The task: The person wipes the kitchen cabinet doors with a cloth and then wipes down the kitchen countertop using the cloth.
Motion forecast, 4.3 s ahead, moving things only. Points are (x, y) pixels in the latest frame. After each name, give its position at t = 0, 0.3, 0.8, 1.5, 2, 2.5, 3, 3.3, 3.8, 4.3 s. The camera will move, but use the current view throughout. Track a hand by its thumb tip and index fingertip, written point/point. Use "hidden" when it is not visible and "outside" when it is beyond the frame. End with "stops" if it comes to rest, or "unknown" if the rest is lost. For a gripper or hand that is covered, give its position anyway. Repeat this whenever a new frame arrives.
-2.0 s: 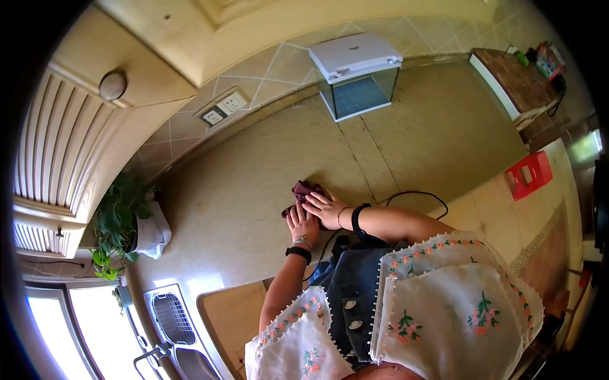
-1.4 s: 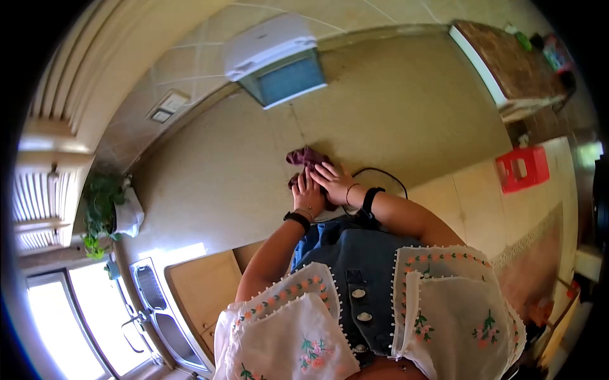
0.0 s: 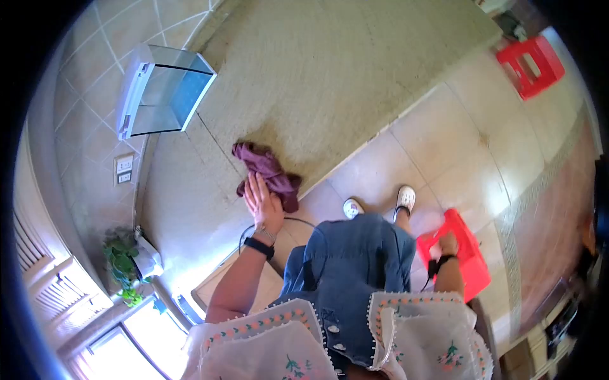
maroon cloth: (268, 175) (263, 176) (261, 180) (256, 172) (256, 173) (266, 173) (269, 167) (279, 146) (248, 162) (276, 146)
red plastic stool: (457, 255) (452, 243) (447, 234) (424, 196) hidden hidden hidden hidden hidden hidden
left hand: (272, 195)/(256, 174) (270, 196)/(255, 176) (266, 196)/(253, 180) (269, 196)/(254, 176) (273, 208)/(256, 189) (280, 196)/(263, 177) (284, 177)/(265, 163) (320, 148)/(294, 139) (267, 177)/(249, 165) (310, 138)/(285, 125)
right hand: (443, 236)/(447, 232) (442, 256)/(447, 249) (438, 252)/(442, 246) (430, 201)/(434, 193) (423, 172)/(425, 164) (406, 140)/(406, 129) (386, 191)/(372, 191) (313, 153)/(289, 138) (260, 182)/(244, 161) (304, 146)/(282, 120)

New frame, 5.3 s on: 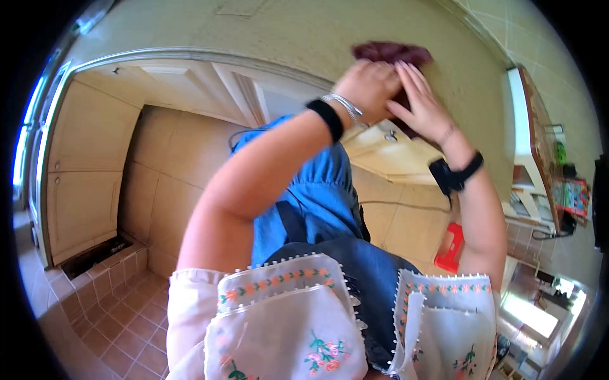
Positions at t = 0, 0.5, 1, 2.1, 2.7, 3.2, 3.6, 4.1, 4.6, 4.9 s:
maroon cloth: (394, 68) (335, 44) (326, 40) (209, 20) (352, 56) (323, 44) (233, 27) (225, 15) (337, 31) (421, 74)
left hand: (378, 95)/(388, 62) (348, 86)/(356, 56) (334, 85)/(329, 49) (227, 57)/(214, 30) (389, 104)/(385, 65) (349, 85)/(336, 44) (239, 44)/(230, 17) (228, 34)/(224, 15) (366, 55)/(360, 30) (447, 115)/(446, 91)
right hand: (374, 91)/(386, 53) (358, 87)/(360, 52) (344, 83)/(336, 40) (225, 57)/(222, 24) (387, 108)/(390, 64) (350, 90)/(348, 43) (245, 59)/(247, 15) (219, 56)/(234, 10) (363, 71)/(366, 29) (438, 123)/(446, 79)

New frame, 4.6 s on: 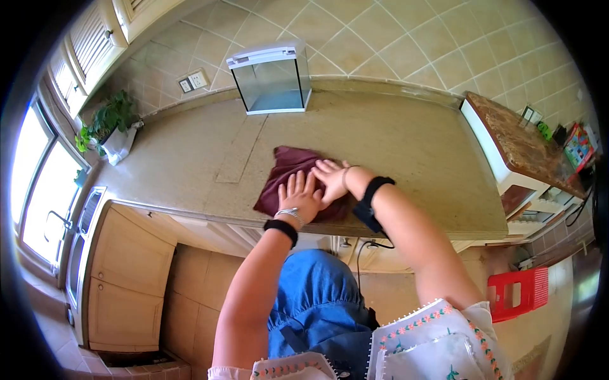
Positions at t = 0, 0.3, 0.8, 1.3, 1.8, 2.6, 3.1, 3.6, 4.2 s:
maroon cloth: (299, 180) (374, 185) (392, 203) (329, 195) (371, 204) (432, 208) (389, 205) (366, 212) (369, 211)
left hand: (325, 192)/(316, 171) (406, 209)/(400, 186) (400, 241)/(405, 217) (321, 231)/(322, 206) (384, 237)/(393, 216) unknown
right hand: (326, 207)/(322, 166) (403, 219)/(399, 174) (406, 246)/(409, 207) (327, 229)/(324, 196) (403, 231)/(398, 208) (443, 237)/(449, 210) (390, 229)/(390, 209) (373, 232)/(375, 212) (380, 258)/(381, 252)

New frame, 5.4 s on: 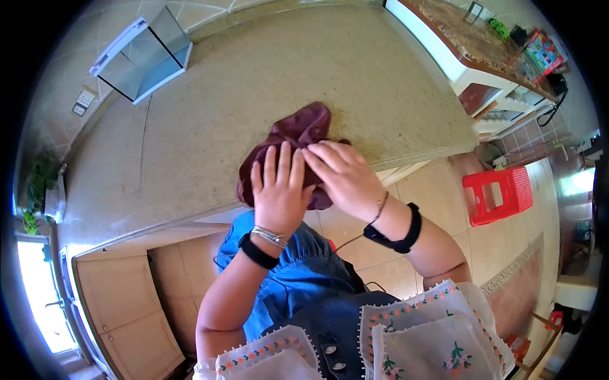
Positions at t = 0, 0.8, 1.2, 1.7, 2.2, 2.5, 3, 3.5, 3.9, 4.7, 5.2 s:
maroon cloth: (290, 152) (373, 138) (284, 166) (188, 185) (184, 182) (231, 171) (246, 160) (174, 188) (174, 184) (236, 233) (136, 228)
left hand: (316, 185)/(305, 149) (385, 168)/(382, 135) (297, 193)/(279, 161) (202, 217)/(180, 191) (215, 212)/(192, 187) (272, 198)/(260, 166) (275, 199)/(250, 160) (179, 200)/(162, 178) (183, 200)/(165, 180) (236, 249)/(233, 241) (99, 228)/(102, 220)
right hand: (330, 176)/(318, 150) (400, 164)/(385, 131) (309, 184)/(284, 151) (193, 204)/(185, 183) (209, 205)/(197, 184) (281, 186)/(268, 162) (277, 201)/(258, 151) (193, 223)/(170, 167) (194, 216)/(169, 172) (272, 237)/(255, 232) (127, 179)/(110, 186)

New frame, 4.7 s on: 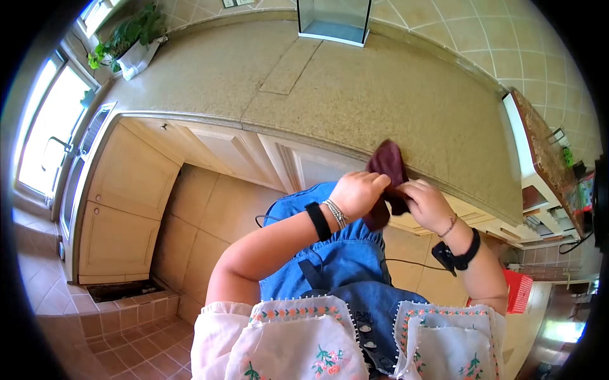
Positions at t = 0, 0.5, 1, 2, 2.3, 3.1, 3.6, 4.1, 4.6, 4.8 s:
maroon cloth: (386, 180) (367, 114) (329, 124) (291, 110) (254, 100) (247, 99) (246, 111) (209, 105) (219, 107) (241, 110)
left hand: (380, 192)/(384, 185) (332, 83)/(325, 82) (315, 105)/(311, 102) (298, 115)/(299, 103) (257, 101)/(256, 90) (249, 102)/(247, 92) (252, 115)/(246, 102) (206, 106)/(206, 99) (222, 108)/(219, 100) (249, 112)/(244, 103)
right hand: (410, 199)/(399, 189) (399, 86)/(378, 74) (358, 111)/(346, 104) (305, 138)/(304, 106) (258, 126)/(263, 93) (245, 127)/(253, 89) (260, 131)/(257, 104) (215, 116)/(213, 96) (236, 125)/(229, 100) (263, 131)/(255, 103)

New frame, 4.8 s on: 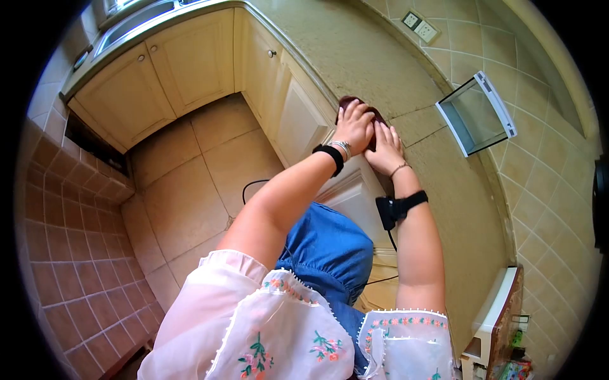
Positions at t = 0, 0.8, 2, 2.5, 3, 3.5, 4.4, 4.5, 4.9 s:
maroon cloth: (366, 120) (393, 171) (397, 175) (436, 264) (445, 284) (425, 235) (449, 302) (453, 310) (456, 312)
left hand: (372, 129)/(374, 117) (391, 183)/(401, 166) (389, 179)/(398, 164) (428, 280)/(444, 267) (431, 287)/(448, 280) (410, 233)/(424, 221) (441, 314)/(456, 306) (445, 320)/(459, 312) (445, 320)/(459, 312)
right hand: (367, 153)/(379, 125) (387, 201)/(403, 171) (393, 196)/(406, 179) (431, 292)/(446, 276) (430, 294)/(451, 283) (412, 241)/(431, 231) (441, 322)/(455, 313) (443, 328)/(458, 319) (444, 325)/(460, 315)

